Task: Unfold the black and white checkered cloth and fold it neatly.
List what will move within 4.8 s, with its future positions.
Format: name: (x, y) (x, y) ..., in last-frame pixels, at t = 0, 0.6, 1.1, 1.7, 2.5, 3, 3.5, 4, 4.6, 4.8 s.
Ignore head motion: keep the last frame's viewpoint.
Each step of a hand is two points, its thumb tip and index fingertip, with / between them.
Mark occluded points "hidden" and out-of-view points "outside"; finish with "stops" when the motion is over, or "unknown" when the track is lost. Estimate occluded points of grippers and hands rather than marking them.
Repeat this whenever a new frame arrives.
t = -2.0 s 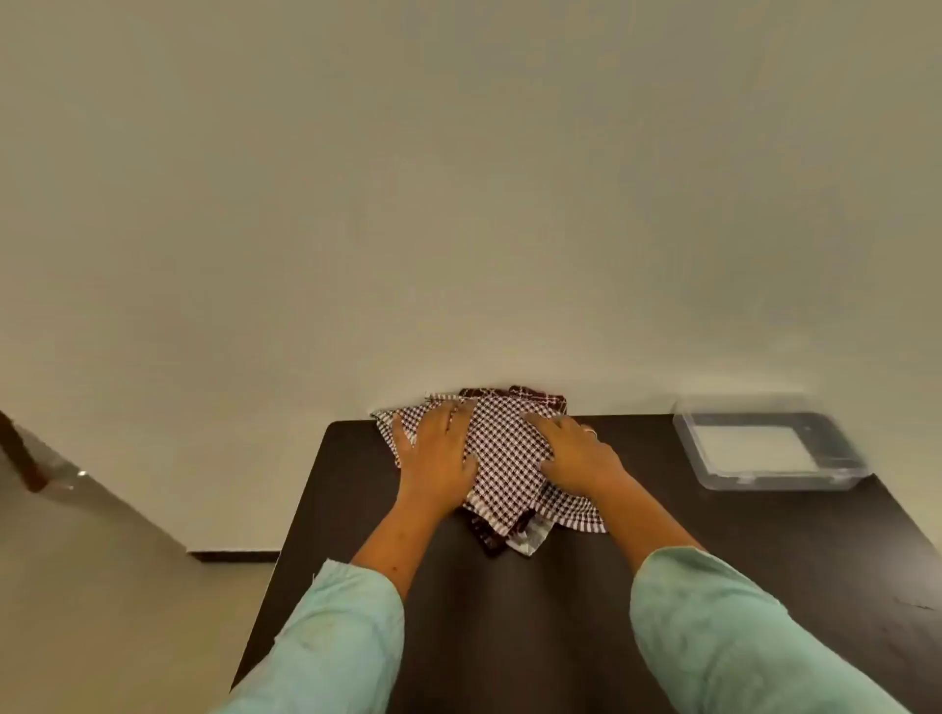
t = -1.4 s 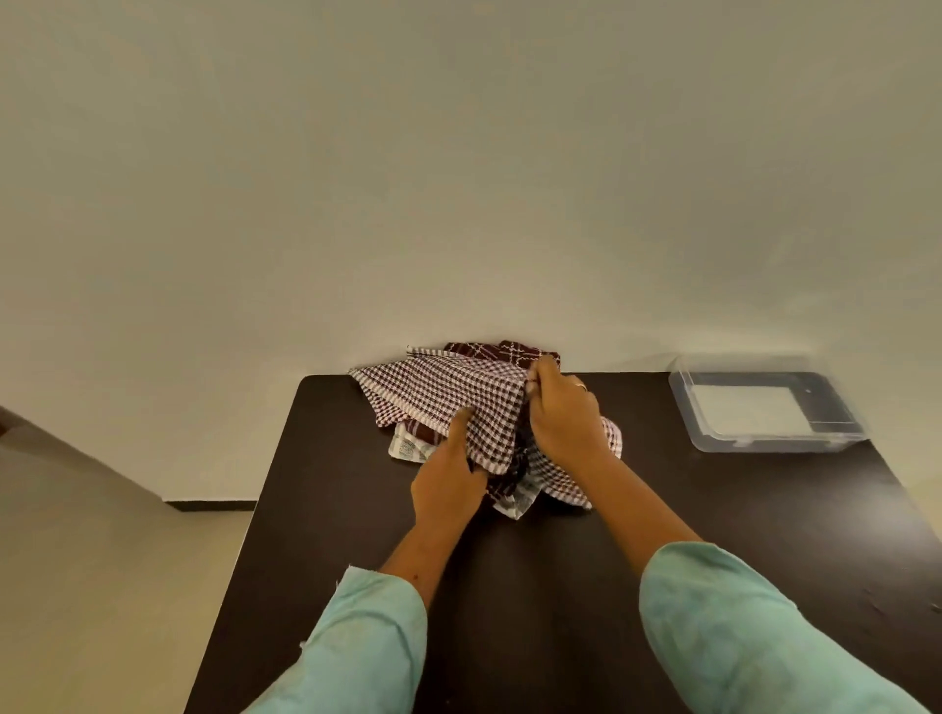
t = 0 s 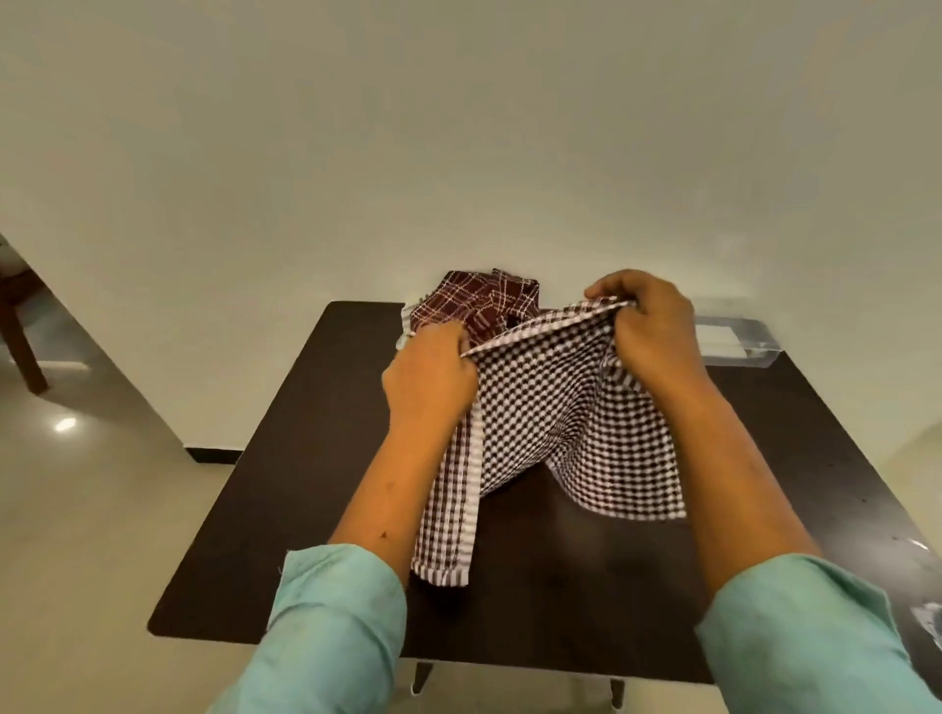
black and white checkered cloth: (548, 405) (519, 559) (474, 650) (511, 545) (525, 528) (548, 559) (566, 530) (585, 509) (563, 538) (570, 555)
left hand: (454, 352)/(463, 350) (325, 510)/(341, 488) (399, 492)/(399, 469) (501, 478)/(474, 443) (345, 538)/(306, 509) (396, 541)/(401, 477) (645, 598)/(659, 535) (545, 546)/(547, 535) (471, 539)/(477, 520) (468, 556)/(478, 553)
right hand: (634, 311)/(587, 290) (615, 556)/(590, 488) (758, 534)/(741, 501) (559, 483)/(566, 442) (429, 556)/(437, 505) (443, 521)/(452, 482) (636, 501)/(614, 480) (599, 552)/(597, 546) (632, 554)/(622, 537) (632, 602)/(623, 594)

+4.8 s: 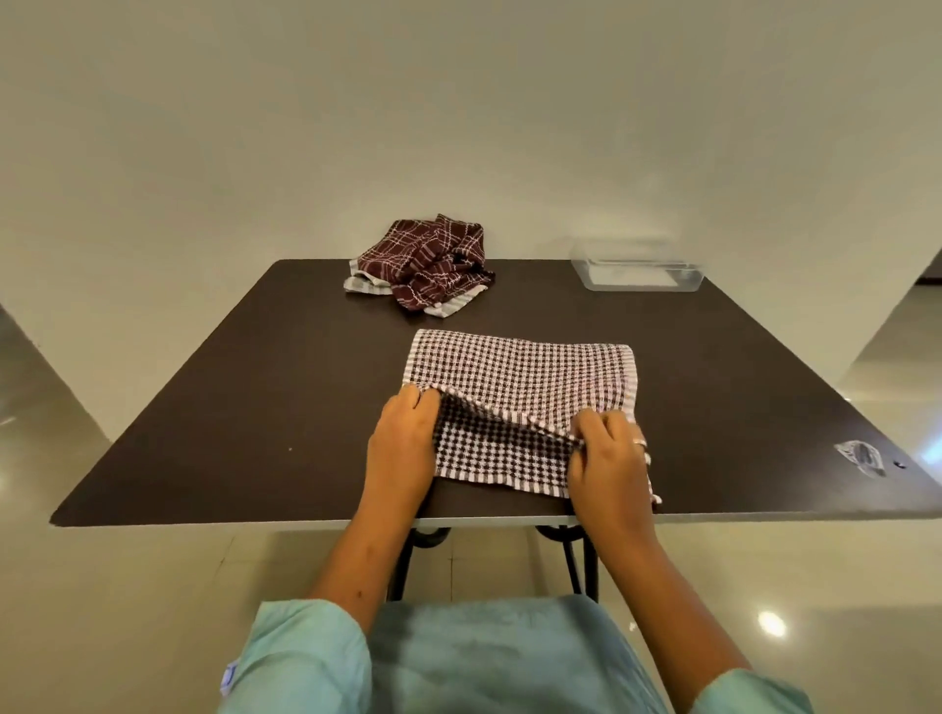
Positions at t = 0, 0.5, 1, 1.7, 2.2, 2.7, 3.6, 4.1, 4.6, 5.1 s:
black and white checkered cloth: (523, 405) (501, 395) (516, 413) (503, 406) (513, 406) (511, 401) (504, 394) (498, 408) (523, 399) (544, 406)
left hand: (422, 424)/(432, 417) (408, 441)/(395, 428) (396, 448)/(391, 446) (601, 518)/(595, 491) (607, 545)/(599, 479) (437, 457)/(449, 434) (382, 428)/(388, 419) (411, 392)/(412, 388) (558, 454)/(569, 413) (541, 465)/(521, 419)
right hand: (585, 441)/(575, 432) (591, 436)/(563, 421) (640, 441)/(628, 445) (616, 449)/(609, 454) (635, 459)/(618, 460) (512, 467)/(502, 432) (462, 426)/(443, 400) (448, 461)/(442, 412) (547, 375)/(552, 340) (577, 420)/(574, 391)

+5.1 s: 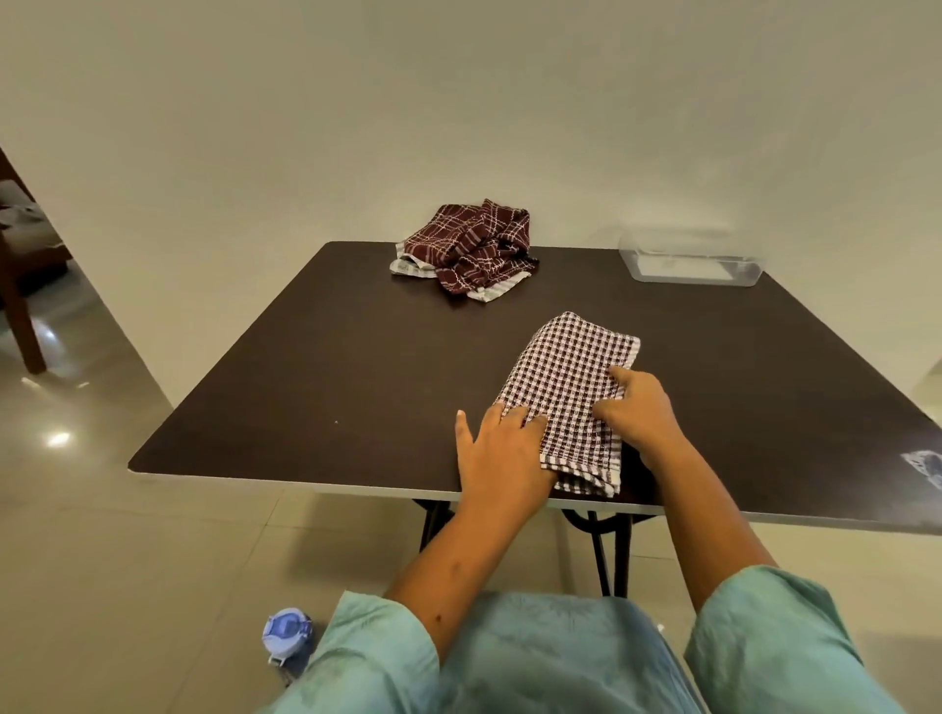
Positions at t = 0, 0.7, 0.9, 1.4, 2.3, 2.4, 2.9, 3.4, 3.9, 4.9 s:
black and white checkered cloth: (568, 395) (521, 422) (519, 423) (521, 424) (520, 421) (519, 422) (585, 413) (593, 415) (586, 422) (593, 417)
left hand: (560, 453)/(543, 406) (465, 373)/(482, 361) (534, 425)/(530, 390) (549, 435)/(541, 391) (459, 413)/(437, 365) (458, 421)/(433, 368) (598, 403)/(583, 325) (619, 434)/(576, 360) (596, 433)/(607, 422) (641, 488)/(585, 385)
right hand: (602, 411)/(601, 382) (519, 435)/(555, 444) (580, 387)/(582, 394) (602, 402)/(597, 370) (495, 425)/(506, 384) (493, 430)/(503, 387) (552, 404)/(547, 385) (624, 361)/(598, 362) (608, 404)/(621, 344) (581, 432)/(624, 418)

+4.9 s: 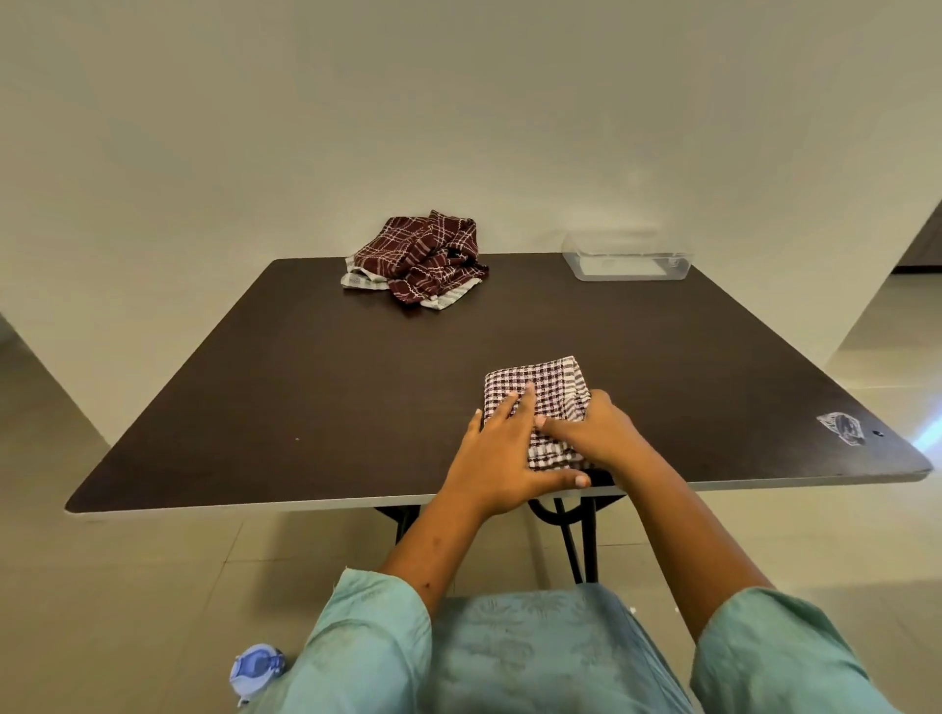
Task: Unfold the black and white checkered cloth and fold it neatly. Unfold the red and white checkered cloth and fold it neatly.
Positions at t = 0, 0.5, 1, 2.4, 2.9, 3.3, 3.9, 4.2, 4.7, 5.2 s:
black and white checkered cloth: (539, 409) (522, 398) (548, 395) (816, 425) stops
red and white checkered cloth: (421, 256) (421, 256) (421, 256) (421, 256) (421, 256) (421, 256) (405, 246) (398, 248) (437, 245) (469, 315)
left hand: (587, 470)/(532, 381) (507, 379)/(455, 342) (525, 420)/(513, 376) (678, 360)/(663, 332) (395, 293)/(385, 276) (403, 303)/(396, 287) (401, 304)/(397, 287) (400, 304)/(392, 285) (442, 286)/(404, 245) (446, 239)/(469, 223)
right hand: (531, 425)/(571, 410) (555, 405)/(524, 379) (534, 426)/(524, 391) (748, 389)/(727, 346) (440, 319)/(441, 294) (402, 287)/(400, 257) (408, 285)/(408, 265) (399, 277)/(396, 249) (446, 191)/(522, 172) (473, 273)/(466, 178)

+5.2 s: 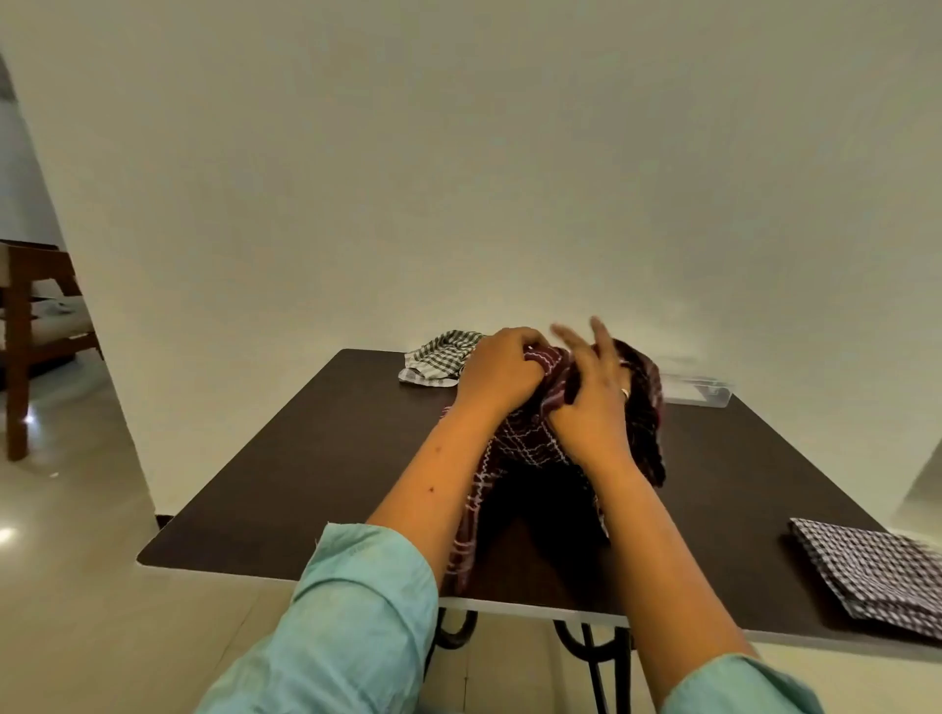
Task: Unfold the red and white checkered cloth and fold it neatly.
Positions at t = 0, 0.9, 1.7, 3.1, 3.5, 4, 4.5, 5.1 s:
red and white checkered cloth: (545, 427) (521, 426) (514, 496) (497, 481) (514, 486) (523, 477) (526, 483) (518, 496)
left hand: (534, 363)/(553, 351) (540, 328)/(546, 325) (526, 486)/(511, 455) (531, 468)/(524, 477) (567, 523)/(579, 514) (558, 510)/(551, 519) (534, 460)/(526, 468) (561, 446)/(561, 441)
right hand: (554, 393)/(557, 319) (606, 352)/(597, 364) (589, 491)/(571, 460) (587, 523)/(574, 513) (600, 608)/(573, 539) (647, 497)/(647, 510) (637, 465)/(626, 457) (555, 446)/(544, 420)

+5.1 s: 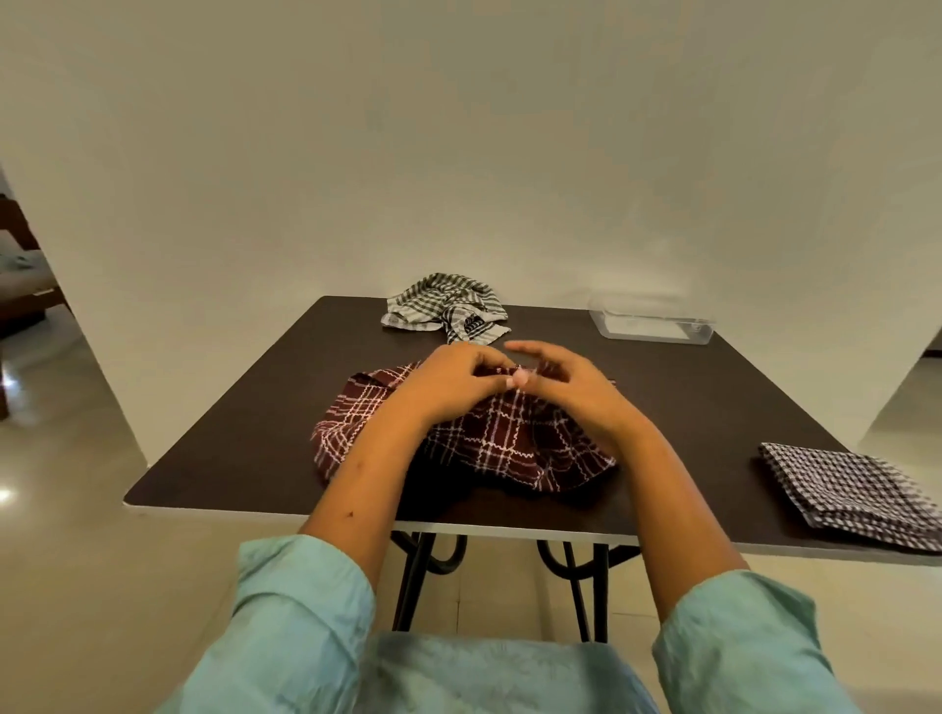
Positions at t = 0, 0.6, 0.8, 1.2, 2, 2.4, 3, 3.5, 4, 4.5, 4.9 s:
red and white checkered cloth: (478, 430) (477, 395) (471, 438) (511, 422) (515, 425) (513, 424) (486, 389) (504, 301) (490, 413) (484, 417) (472, 420)
left hand: (517, 376)/(519, 372) (359, 356)/(380, 347) (401, 339)/(418, 348) (490, 345)/(513, 347) (512, 330)/(504, 299) (532, 315)/(513, 293) (422, 233)/(444, 220) (351, 199)/(360, 171) (345, 393)/(355, 390) (582, 469)/(574, 437) (572, 476)/(572, 444)
right hand: (509, 376)/(500, 351) (538, 384)/(540, 378) (512, 419)/(488, 390) (524, 343)/(518, 338) (533, 328)/(523, 320) (530, 317)/(516, 298) (514, 382)/(508, 381) (603, 278)/(612, 275) (588, 453)/(579, 426) (645, 463)/(643, 437) (629, 470)/(636, 465)

